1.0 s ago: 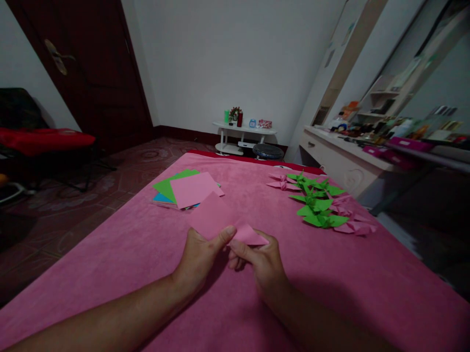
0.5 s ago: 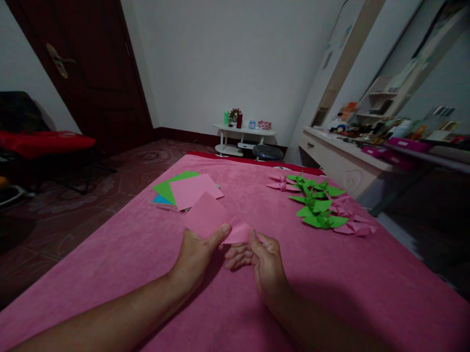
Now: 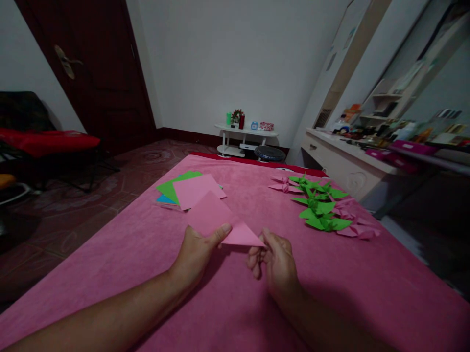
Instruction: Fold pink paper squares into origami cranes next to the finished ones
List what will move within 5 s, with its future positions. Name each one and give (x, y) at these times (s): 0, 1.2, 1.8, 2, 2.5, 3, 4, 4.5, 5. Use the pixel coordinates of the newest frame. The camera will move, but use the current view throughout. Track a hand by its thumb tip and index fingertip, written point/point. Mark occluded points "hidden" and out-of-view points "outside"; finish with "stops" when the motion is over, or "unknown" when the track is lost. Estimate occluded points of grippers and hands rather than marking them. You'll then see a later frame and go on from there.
pink folded origami paper: (217, 221) hidden (243, 232) (247, 240) (242, 239) (240, 251) (246, 255) (237, 266) (231, 256)
left hand: (230, 226)/(221, 233) (235, 241)/(236, 239) (239, 258)/(247, 253) (237, 251)/(246, 246) (232, 238)/(236, 240) (235, 240)/(239, 243) (229, 249)/(222, 263) (228, 255)/(237, 258) (219, 255)/(229, 256)

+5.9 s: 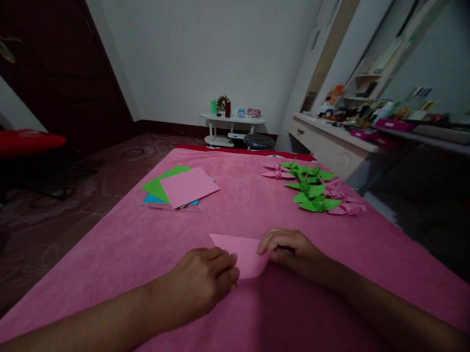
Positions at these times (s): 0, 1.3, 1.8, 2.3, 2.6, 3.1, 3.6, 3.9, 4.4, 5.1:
pink folded origami paper: (243, 254) (239, 253) (238, 252) (237, 251) (237, 251) (237, 251) (237, 252) (237, 252) (245, 252) (253, 251)
left hand: (234, 281)/(239, 275) (231, 287)/(240, 277) (232, 288)/(239, 281) (221, 283)/(245, 266) (218, 286)/(250, 275) (220, 286)/(248, 276) (225, 291)/(245, 280) (226, 291)/(246, 278) (248, 281)/(249, 278) (251, 274)/(259, 262)
right hand: (270, 255)/(268, 263) (250, 240)/(251, 243) (250, 241)/(250, 242) (249, 241)/(250, 243) (249, 241)/(250, 242) (249, 241)/(250, 242) (249, 240)/(250, 243) (248, 240)/(251, 242) (249, 240)/(250, 242) (255, 242)/(250, 237)

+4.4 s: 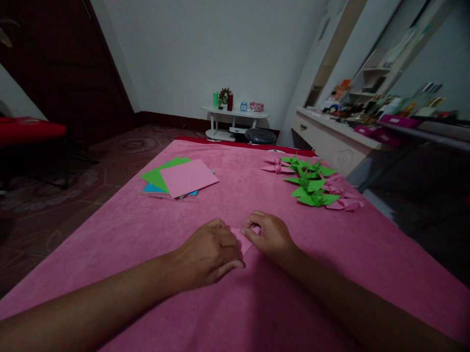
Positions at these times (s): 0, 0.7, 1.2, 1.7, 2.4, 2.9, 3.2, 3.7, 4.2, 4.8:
pink folded origami paper: (241, 241) (249, 240) (250, 240) (248, 244) (247, 246) (244, 241) (244, 246) (242, 242) (245, 233) (251, 259)
left hand: (242, 266)/(244, 264) (246, 261)/(254, 251) (248, 262)/(255, 252) (247, 260)/(252, 253) (241, 258)/(255, 252) (247, 264)/(245, 250) (241, 274)/(242, 258) (235, 269)/(239, 261) (238, 245)/(240, 243) (251, 240)/(257, 247)
right hand: (246, 230)/(247, 232) (251, 232)/(247, 227) (259, 232)/(251, 231) (265, 229)/(259, 226) (264, 224)/(261, 220) (255, 237)/(258, 229) (255, 239)/(257, 234) (256, 238)/(259, 234) (258, 228)/(259, 229) (263, 238)/(259, 242)

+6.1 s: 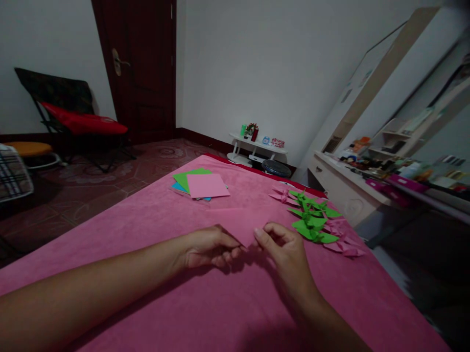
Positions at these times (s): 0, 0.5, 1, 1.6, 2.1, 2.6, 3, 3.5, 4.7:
pink folded origami paper: (242, 222) (246, 219) (255, 235) (242, 226) (246, 239) (246, 242) (253, 226) (255, 211) (254, 221)
left hand: (244, 247)/(240, 255) (244, 235)/(235, 245) (245, 248)/(237, 255) (231, 225)/(220, 233) (235, 226)/(226, 241) (235, 228)/(227, 244) (248, 216)/(237, 229) (245, 208)/(243, 217) (244, 220)/(253, 194)
right hand: (254, 232)/(258, 247) (253, 233)/(250, 240) (249, 250)/(247, 241) (268, 225)/(271, 234) (262, 226)/(252, 238) (258, 229)/(252, 237) (250, 223)/(248, 218) (248, 211)/(248, 210) (260, 216)/(260, 220)

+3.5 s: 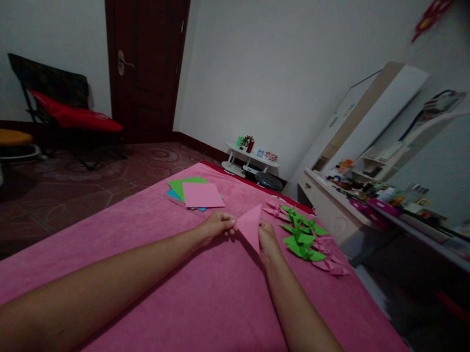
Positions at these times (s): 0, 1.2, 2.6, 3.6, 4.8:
pink folded origami paper: (250, 226) (248, 236) (244, 229) (252, 228) (237, 210)
left hand: (241, 222)/(237, 231) (240, 235)/(250, 209) (240, 236)/(236, 241) (248, 241)/(237, 248) (240, 219)/(239, 229)
right hand: (244, 226)/(243, 225) (254, 231)/(254, 235) (253, 229)/(250, 220) (256, 222)/(265, 233) (250, 219)/(250, 223)

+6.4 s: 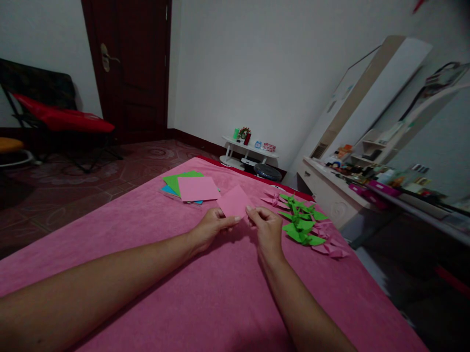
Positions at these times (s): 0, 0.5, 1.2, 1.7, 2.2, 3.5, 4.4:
pink folded origami paper: (235, 203) (241, 203) (239, 203) (239, 202) (234, 200) (236, 239) (257, 230)
left hand: (240, 219)/(237, 223) (241, 221)/(237, 228) (240, 220)/(234, 227) (240, 214)/(233, 224) (238, 216)/(233, 222) (242, 223)/(248, 224) (226, 190)/(227, 198)
right hand: (249, 207)/(250, 221) (257, 205)/(257, 218) (272, 203)/(271, 208) (246, 210)/(248, 222) (240, 215)/(241, 224) (250, 226)/(250, 232) (273, 215)/(276, 219)

